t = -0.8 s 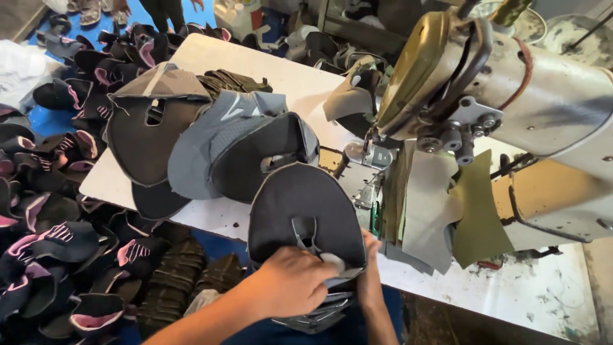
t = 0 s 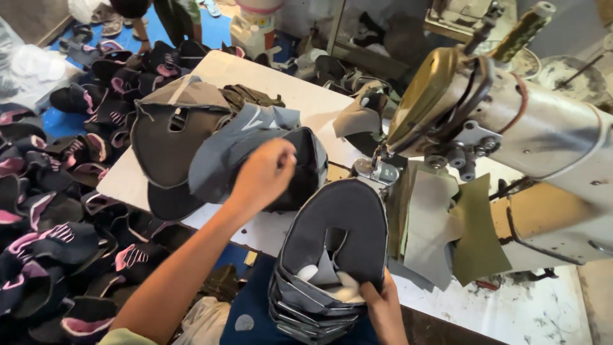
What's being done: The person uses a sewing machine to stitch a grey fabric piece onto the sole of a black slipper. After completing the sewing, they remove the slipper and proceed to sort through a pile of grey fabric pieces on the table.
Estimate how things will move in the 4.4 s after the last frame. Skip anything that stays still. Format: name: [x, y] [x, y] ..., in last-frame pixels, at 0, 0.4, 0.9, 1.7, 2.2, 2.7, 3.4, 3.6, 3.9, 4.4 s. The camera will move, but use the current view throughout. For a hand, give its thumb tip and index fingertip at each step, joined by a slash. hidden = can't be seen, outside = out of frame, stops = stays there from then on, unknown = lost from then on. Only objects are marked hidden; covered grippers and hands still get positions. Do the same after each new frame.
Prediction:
stack of black-lined grey shoe uppers: [328, 264] [331, 264] [329, 275] [317, 284] [318, 287] [323, 293] [310, 299] stops
grey shoe upper with black lining: [292, 172] [283, 160] [314, 232] [343, 215] [358, 214] [371, 180] [340, 195] stops
grey shoe upper with black lining: [211, 168] [211, 168] [211, 168] [211, 168] [273, 166] [313, 225] [269, 208] [271, 205] [245, 233] [232, 245]
grey shoe upper with black lining: [263, 120] [263, 120] [263, 120] [263, 120] [292, 126] [330, 171] [303, 191] [297, 195] [289, 200] [283, 204]
left hand: [292, 159]/[291, 152] [324, 177]/[317, 171] [332, 265]/[339, 246] [301, 150]/[270, 104] [267, 155]/[250, 129] [305, 301]/[309, 281] [291, 213]/[271, 213] [289, 223]/[270, 210] [255, 261]/[240, 233] [252, 238]/[249, 212]
right hand: [364, 286]/[362, 263] [366, 288]/[365, 261] [365, 268]/[359, 253] [366, 264]/[371, 238] [374, 259]/[380, 241] [407, 246]/[406, 227] [352, 221]/[362, 214] [316, 182]/[328, 168] [307, 182]/[308, 181] [311, 257]/[314, 244]

